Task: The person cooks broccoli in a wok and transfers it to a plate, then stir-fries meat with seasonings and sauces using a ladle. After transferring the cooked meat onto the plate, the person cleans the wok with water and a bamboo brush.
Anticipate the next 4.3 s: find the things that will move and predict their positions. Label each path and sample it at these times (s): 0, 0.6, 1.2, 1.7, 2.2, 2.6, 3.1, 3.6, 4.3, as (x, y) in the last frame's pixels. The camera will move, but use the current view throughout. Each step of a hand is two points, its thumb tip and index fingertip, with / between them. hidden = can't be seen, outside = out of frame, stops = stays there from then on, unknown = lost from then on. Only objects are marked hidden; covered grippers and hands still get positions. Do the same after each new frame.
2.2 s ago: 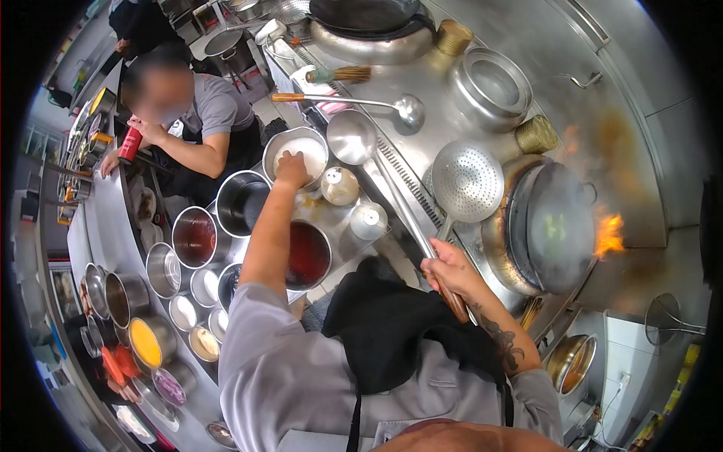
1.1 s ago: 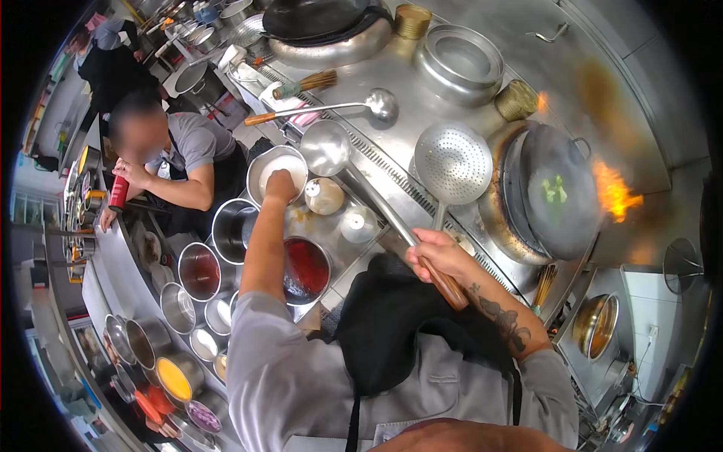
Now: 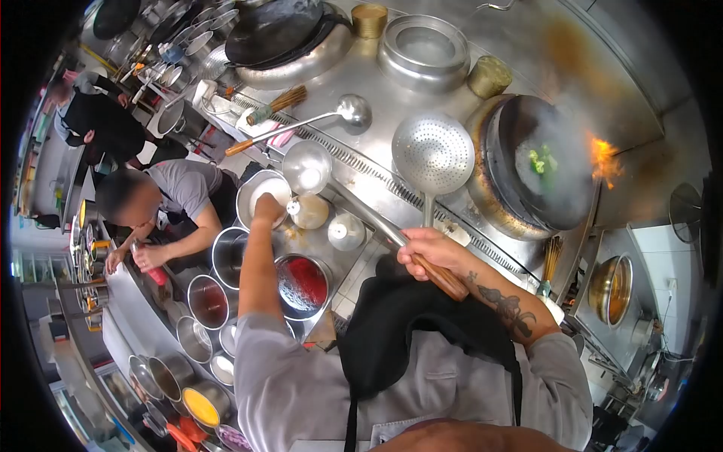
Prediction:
long steel ladle with wooden handle: (361, 208) (434, 215) (584, 232) (578, 219) (572, 224) (575, 236) (580, 259) (591, 235) (590, 250)
black wok: (544, 163) (544, 163) (544, 163) (544, 163) (549, 167) (553, 170) (571, 200) (553, 202) (577, 206)
white folded cloth: (454, 232) (463, 236) (470, 240) (492, 221) (541, 218) (545, 221) (570, 256) (519, 270) (560, 249)
broccoli pieces: (542, 159) (542, 159) (542, 159) (542, 159) (515, 172) (519, 178) (559, 183) (564, 154) (550, 184)
left hand: (278, 208)/(273, 204) (362, 149)/(357, 139) (460, 250)/(452, 223) (486, 223)/(482, 216) (538, 204)/(535, 209) (540, 214)/(538, 214) (564, 253)/(563, 250) (517, 253)/(520, 259) (549, 232)/(551, 236)
right hand: (404, 249)/(395, 245) (474, 252)/(454, 247) (573, 267)/(572, 262) (565, 247)/(563, 240) (561, 260)/(564, 251) (567, 278)/(565, 271) (586, 311)/(589, 291) (591, 285)/(595, 267) (591, 305)/(590, 288)

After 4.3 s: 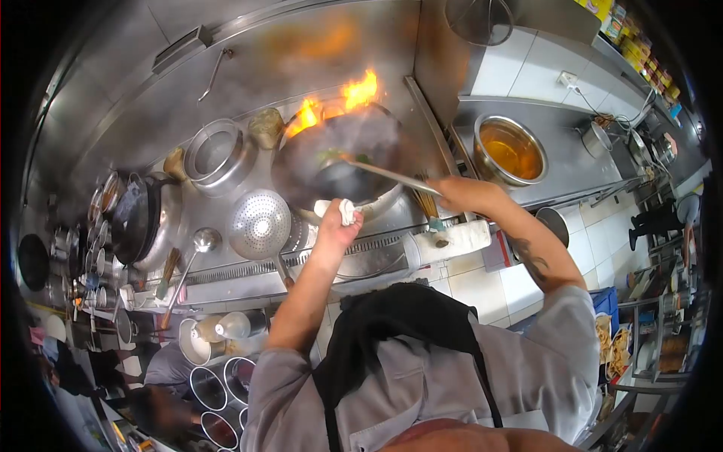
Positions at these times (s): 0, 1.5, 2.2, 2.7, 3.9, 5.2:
long steel ladle with wooden handle: (384, 173) (405, 131) (379, 202) (489, 246) (322, 301) outside
black wok: (341, 158) (331, 150) (344, 169) (340, 150) (324, 98) (324, 98)
white folded cloth: (337, 210) (320, 218) (327, 227) (331, 200) (333, 341) outside
broccoli pieces: (342, 158) (323, 127) (340, 155) (472, 160) (234, 310) outside
left hand: (340, 201)/(345, 202) (328, 211)/(329, 211) (334, 218)/(334, 220) (337, 187)/(339, 188) (338, 332)/(343, 329) outside
right hand: (443, 205)/(430, 193) (438, 192)/(440, 169) (417, 229)/(397, 229) (500, 315)/(490, 293) (418, 299)/(389, 297) outside

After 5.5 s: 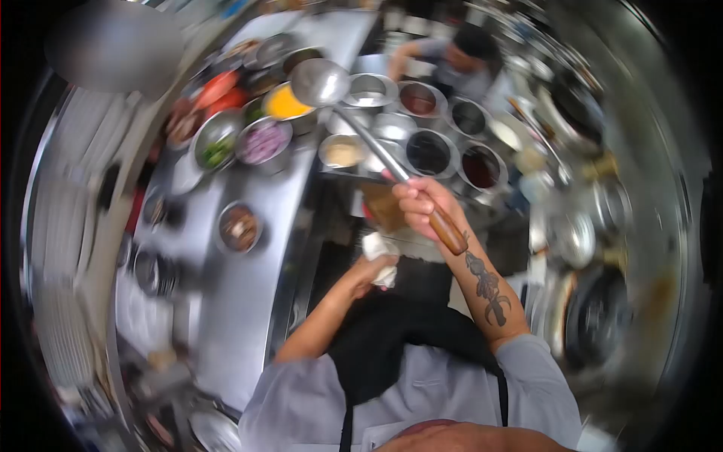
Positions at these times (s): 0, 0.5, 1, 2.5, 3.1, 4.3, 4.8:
long steel ladle with wooden handle: (371, 142) (613, 296) (633, 256) (627, 333) (624, 364) (603, 370) (588, 376)
black wok: (599, 316) (599, 316) (599, 316) (603, 314) (602, 316) (603, 319) (607, 331)
white folded cloth: (381, 258) (501, 283) (540, 263) (583, 308) (583, 311) (594, 302) (611, 314)
left hand: (395, 257)/(395, 259) (511, 290)/(505, 291) (543, 268)/(541, 247) (595, 297)/(589, 313) (595, 301)/(589, 315) (597, 311)/(595, 309) (612, 326)/(607, 322)
right hand: (414, 181)/(383, 174) (596, 316)/(598, 306) (621, 265)/(622, 265) (621, 344)/(620, 341) (605, 371)/(606, 372) (580, 381)/(586, 379) (564, 389)/(567, 385)

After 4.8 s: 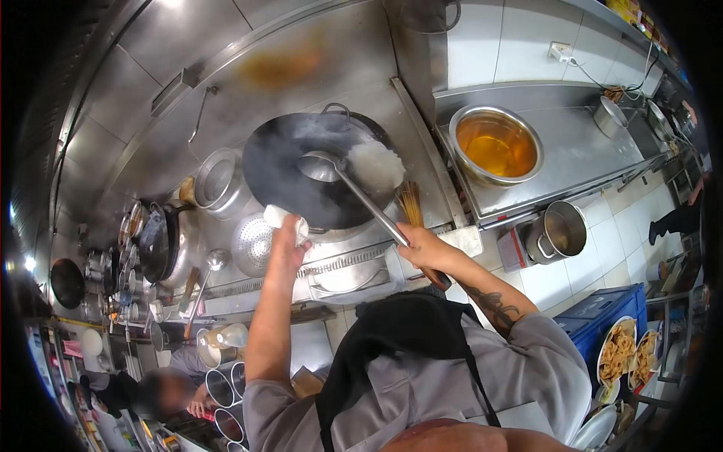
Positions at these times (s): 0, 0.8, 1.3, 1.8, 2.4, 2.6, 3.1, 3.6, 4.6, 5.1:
long steel ladle with wooden handle: (371, 208) (399, 181) (384, 162) (496, 160) (502, 192) (503, 181) (394, 174) (360, 183) (390, 198) (366, 179)
black wok: (321, 171) (346, 141) (315, 181) (319, 165) stops
white folded cloth: (286, 221) (317, 182) (297, 254) (311, 221) (311, 225) (301, 250) (304, 282) (299, 288) stops
left hand: (296, 215)/(299, 216) (327, 188)/(306, 173) (301, 242)/(305, 241) (313, 213)/(316, 212) (310, 214)/(315, 213) (299, 249)/(301, 240) (309, 289)/(287, 277) (302, 306)/(298, 303) (433, 295)/(424, 279) (392, 324)/(378, 317)
right hand: (399, 248)/(395, 237) (415, 227)/(413, 203) (422, 225)/(418, 202) (498, 225)/(501, 205) (503, 232)/(502, 226) (505, 224)/(505, 223) (423, 217)/(418, 208) (370, 210)/(372, 192) (421, 231)/(417, 207) (399, 204)/(394, 188)

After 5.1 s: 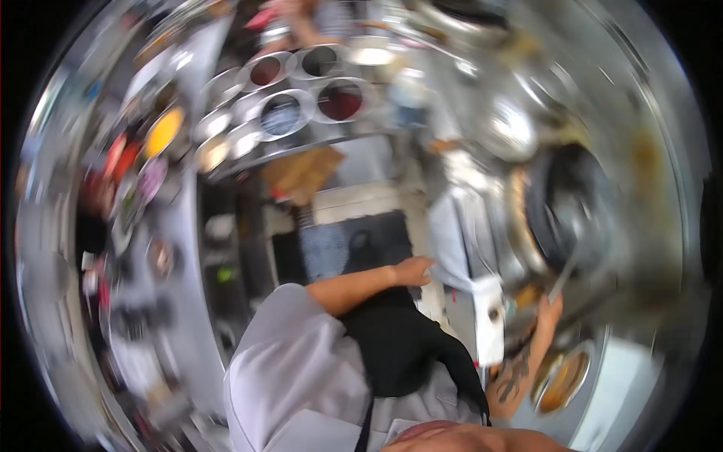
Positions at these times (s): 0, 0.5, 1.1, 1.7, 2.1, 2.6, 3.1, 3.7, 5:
long steel ladle with wooden handle: (568, 266) (573, 246) (581, 242) (589, 279) (582, 291) (588, 253) (591, 260) (593, 283) (397, 125)
small steel bowl: (162, 258) (162, 258) (153, 256) (271, 125) (585, 164) (591, 196) (598, 192) (612, 199) (178, 191)
brown meat slices: (162, 258) (162, 258) (159, 256) (276, 128) (564, 156) (574, 196) (568, 205) (562, 209) (562, 209)
left hand: (427, 280)/(434, 263) (171, 260)/(177, 263) (159, 269)/(160, 268) (250, 152)/(250, 157) (554, 152)/(548, 152) (575, 188)/(577, 186) (576, 182)/(579, 181) (581, 190)/(585, 188) (189, 216)/(191, 212)
right hand: (544, 295)/(554, 289) (553, 282)/(554, 280) (557, 277)/(560, 277) (568, 307)/(575, 298) (555, 316)/(561, 310) (568, 268)/(569, 262) (572, 273)/(572, 273) (576, 297)/(576, 293) (417, 179)/(415, 160)

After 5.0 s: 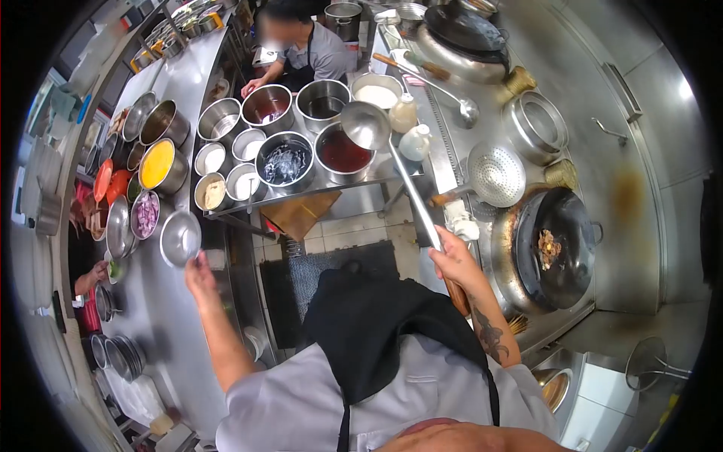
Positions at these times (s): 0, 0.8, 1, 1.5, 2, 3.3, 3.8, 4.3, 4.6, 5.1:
long steel ladle with wooden handle: (412, 194) (398, 188) (412, 185) (569, 271) (565, 305) outside outside outside outside outside
small steel bowl: (181, 238) (138, 307) (138, 307) hidden hidden hidden hidden hidden hidden hidden
left hand: (191, 259)/(192, 254) (199, 210)/(206, 206) (253, 201)/(257, 196) (362, 264)/(360, 249) (418, 248)/(416, 237) (399, 257)/(402, 246) (419, 311)/(418, 307) (376, 351)/(374, 350) (399, 376)/(398, 373) (442, 409)/(442, 398)
right hand: (429, 250)/(426, 228) (415, 241)/(408, 225) (437, 236)/(422, 224) (553, 310)/(553, 293) (543, 323)/(548, 319) outside/(411, 451) outside outside outside outside

